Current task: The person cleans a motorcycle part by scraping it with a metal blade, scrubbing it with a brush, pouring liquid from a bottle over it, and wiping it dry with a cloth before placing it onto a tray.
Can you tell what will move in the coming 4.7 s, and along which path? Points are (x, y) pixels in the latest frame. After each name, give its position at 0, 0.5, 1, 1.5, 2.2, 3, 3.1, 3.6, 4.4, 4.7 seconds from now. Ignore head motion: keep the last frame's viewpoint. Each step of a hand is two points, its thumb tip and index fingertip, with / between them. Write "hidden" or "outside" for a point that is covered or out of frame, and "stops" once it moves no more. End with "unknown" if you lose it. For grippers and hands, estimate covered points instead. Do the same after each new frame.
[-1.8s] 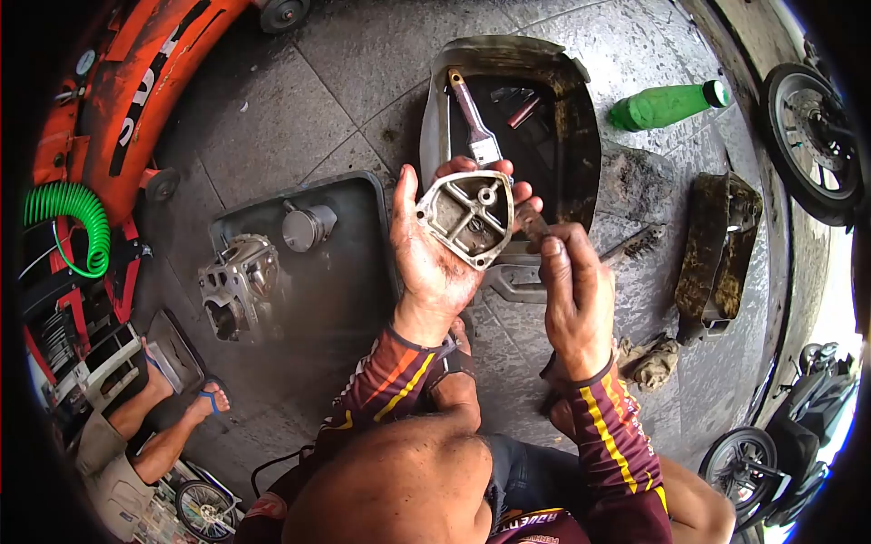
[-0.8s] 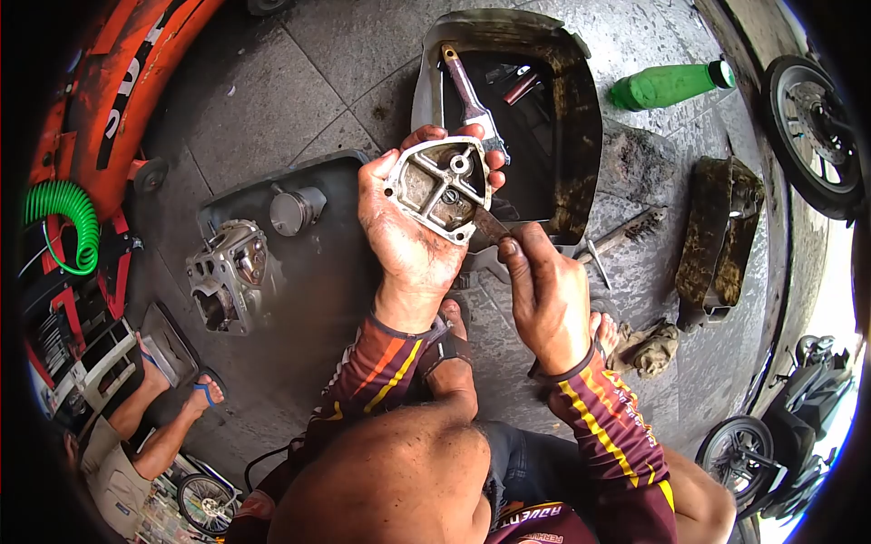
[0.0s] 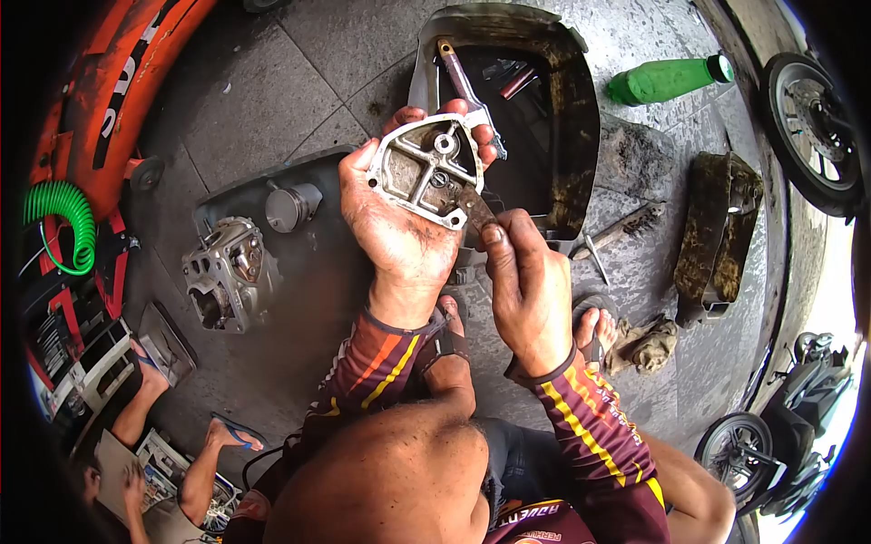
triangular metal engine cover: (427, 170) (423, 174) (429, 176) (474, 187) (441, 181) stops
flat metal scraper blade: (478, 211) (485, 204) (466, 227) (541, 165) (491, 199) (492, 192) (505, 186) (507, 189) (508, 197) (491, 207)
left hand: (370, 142)/(421, 109) (364, 149)/(411, 116) (369, 152)/(418, 116) (407, 142)/(490, 118) (332, 161)/(412, 111) (334, 160)/(417, 111) unknown
right hand: (486, 233)/(490, 236) (496, 224)/(499, 233) (480, 233)/(487, 237) (549, 193)/(536, 201) (509, 220)/(509, 227) (508, 209)/(507, 219) (517, 207)/(518, 216) (521, 209)/(519, 219) (518, 220)/(518, 230) (505, 229)/(505, 236)

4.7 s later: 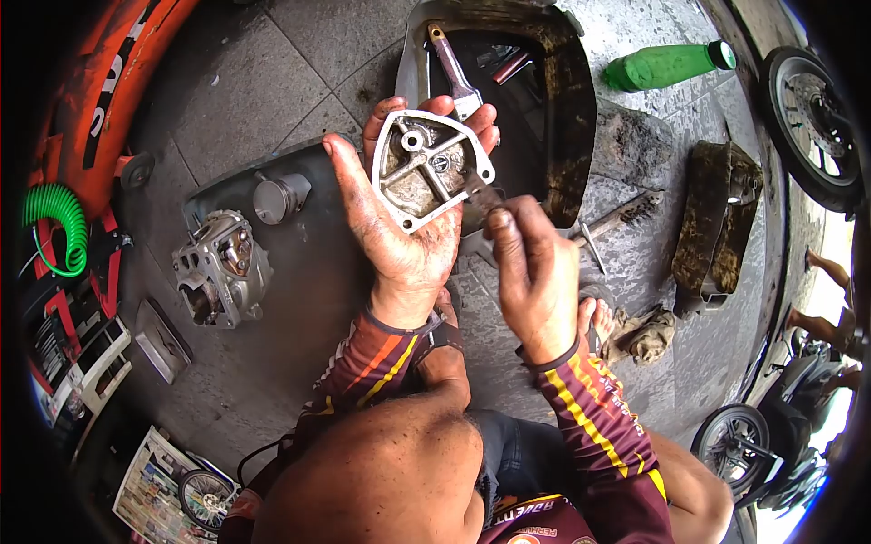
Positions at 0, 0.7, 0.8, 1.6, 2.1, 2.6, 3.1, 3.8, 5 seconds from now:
triangular metal engine cover: (427, 166) (431, 167) (432, 167) (440, 163) (441, 166) (459, 176) (472, 191) (470, 190) (467, 197)
flat metal scraper blade: (482, 194) (471, 202) (460, 211) (444, 225) (460, 213) (510, 149) (508, 156) (500, 164) (492, 172)
left hand: (319, 146)/(401, 94) (322, 151)/(394, 98) (322, 149)/(393, 98) (326, 157)/(399, 94) (316, 164)/(396, 102) (343, 136)/(454, 101) (381, 122)/(496, 133) (369, 119)/(500, 136) (362, 116)/(502, 142)
right hand: (497, 217)/(497, 225) (479, 231)/(485, 235) (472, 235)/(480, 237) (466, 241)/(474, 246) (467, 238)/(474, 240) (541, 168)/(548, 159) (536, 167)/(545, 158) (528, 178)/(538, 172) (527, 182)/(534, 173)

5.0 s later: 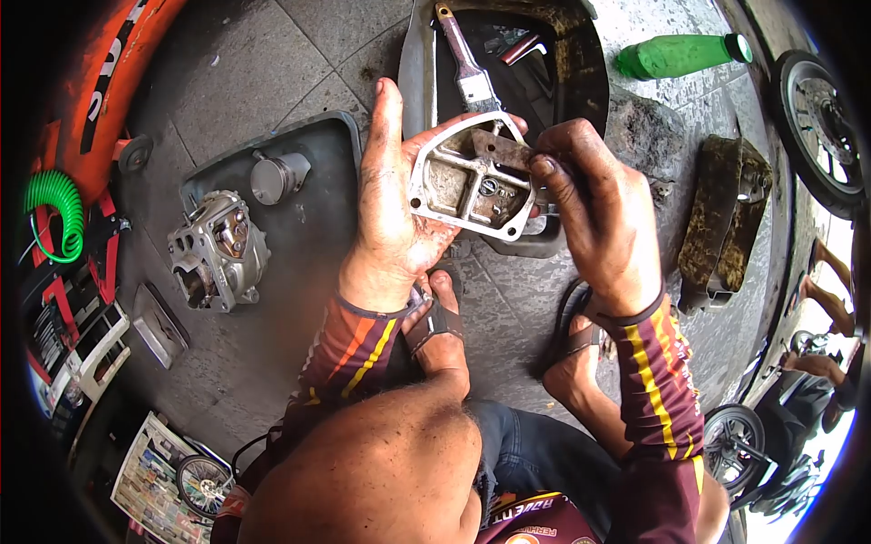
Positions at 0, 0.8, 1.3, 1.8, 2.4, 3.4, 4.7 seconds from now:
triangular metal engine cover: (475, 175) (477, 206) (485, 220) (483, 222) hidden (478, 196) (477, 191)
flat metal scraper blade: (502, 150) (513, 174) (516, 188) (518, 205) (515, 185) (505, 186) (507, 179)
left hand: (365, 89)/(513, 120) (394, 93)/(525, 145) (398, 101)/(530, 158) (397, 96)/(539, 170) unknown
right hand: (540, 162)/(547, 153) (567, 170)/(566, 151) (568, 180)/(571, 163) (567, 193)/(569, 175) (569, 179)/(570, 165) (545, 199)/(558, 189) (544, 196)/(558, 188)

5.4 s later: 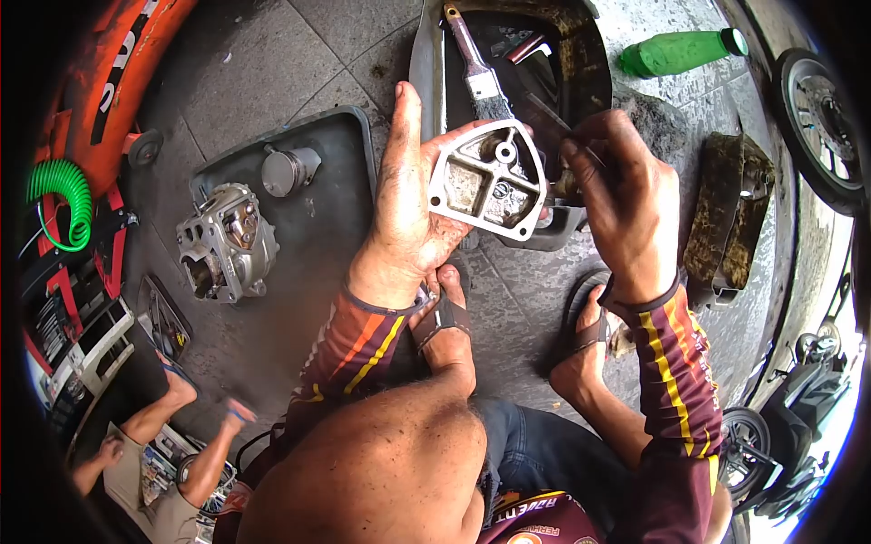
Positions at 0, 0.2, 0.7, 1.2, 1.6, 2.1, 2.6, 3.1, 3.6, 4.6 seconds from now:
triangular metal engine cover: (490, 180) (488, 178) (480, 178) (459, 149) (440, 139) (422, 129) (452, 109) (467, 108) (473, 102) (459, 90)
flat metal scraper blade: (551, 122) (548, 124) (595, 80) (662, 142) (691, 137) stops
paintbrush with brown handle: (475, 67) (475, 67) (475, 67) (475, 67) (475, 67) (465, 45) (651, 101) (571, 77) (572, 91) (559, 94)
left hand: (388, 96)/(519, 127) (389, 95)/(512, 127) (376, 98)/(508, 124) (408, 103)/(476, 89) (367, 103)/(440, 73) (323, 122)/(428, 69) (375, 77)/(453, 61) (398, 68)/(470, 64) (393, 59)/(477, 56) (385, 53)/(464, 51)
right hand: (570, 149)/(582, 142) (561, 162)/(574, 154) (587, 136)/(599, 133) (658, 157)/(661, 154) (640, 135)/(646, 121) (471, 82)/(493, 64) (607, 97)/(612, 82) (538, 85)/(544, 71) (542, 96)/(543, 85) (533, 103)/(535, 85)

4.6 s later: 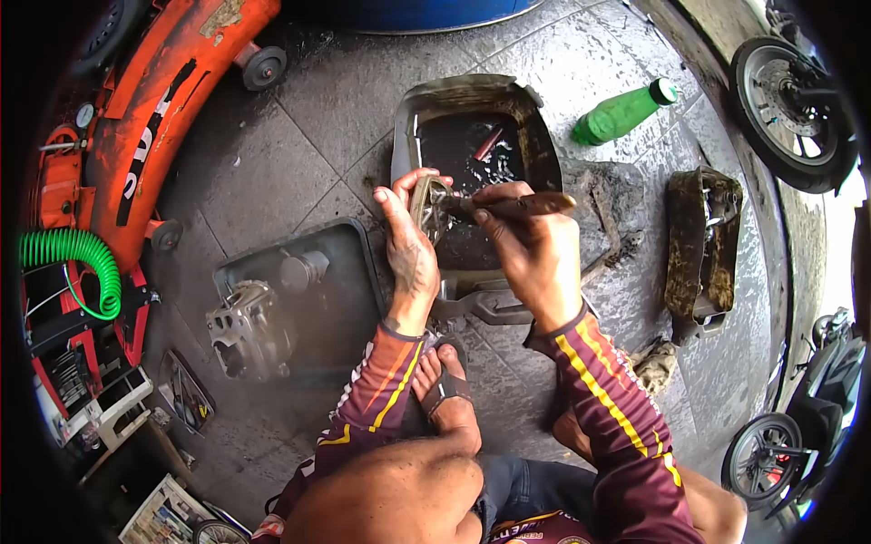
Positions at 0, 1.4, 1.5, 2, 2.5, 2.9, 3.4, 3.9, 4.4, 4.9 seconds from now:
paintbrush with brown handle: (501, 207) (520, 182) (484, 189) (479, 189) (507, 189) (530, 213) (534, 207) (521, 203) (532, 214) (537, 209)
left hand: (369, 187)/(432, 170) (366, 206)/(429, 180) (366, 207)/(426, 182) (364, 218)/(425, 182) (343, 217)/(412, 181) (360, 227)/(418, 182) (360, 199)/(420, 164) (359, 195)/(421, 162) (351, 193)/(418, 162) (352, 196)/(427, 167)
right hand: (483, 216)/(482, 201) (474, 201)/(484, 178) (461, 209)/(475, 186) (458, 223)/(464, 203) (479, 202)/(486, 187) (483, 215)/(489, 202) (497, 209)/(501, 195) (485, 209)/(491, 193) (492, 215)/(494, 203) (499, 207)/(504, 191)

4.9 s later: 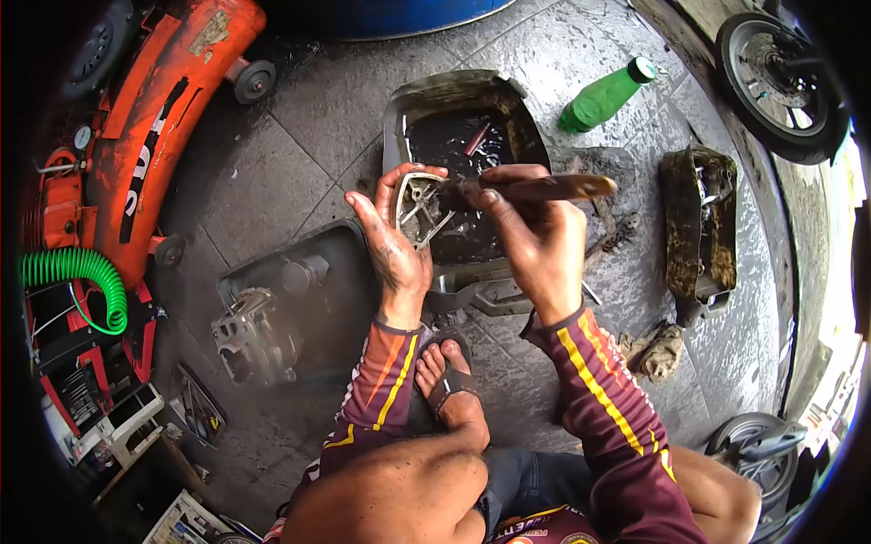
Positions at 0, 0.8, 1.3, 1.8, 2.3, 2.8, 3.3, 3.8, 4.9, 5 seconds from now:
triangular metal engine cover: (423, 208) (428, 226) (388, 200) (398, 196) (406, 195) (418, 195) (426, 194) (468, 187) (467, 196) (466, 196)
paintbrush with brown handle: (520, 192) (573, 185) (535, 213) (540, 221) (482, 245) (466, 243) stops
green plastic bottle: (604, 97) (604, 97) (604, 97) (604, 97) (604, 97) (602, 102) (594, 102) (633, 199) (661, 197) (658, 208)
left hand: (343, 195)/(414, 163) (372, 251)/(377, 158) (317, 196)/(365, 148) (354, 185)/(389, 159) (343, 181)/(390, 152) (371, 170)/(416, 147) (363, 167)/(426, 148) (408, 149)/(478, 144) (413, 151)/(484, 155) (414, 150)/(482, 153)
right hand: (483, 194)/(487, 178) (531, 185)/(537, 169) (517, 218)/(513, 201) (506, 220)/(508, 198) (508, 244)/(476, 215) (583, 126)/(617, 98) (632, 161)/(639, 97) (721, 237)/(700, 169) (745, 227)/(749, 189) (743, 231)/(745, 195)

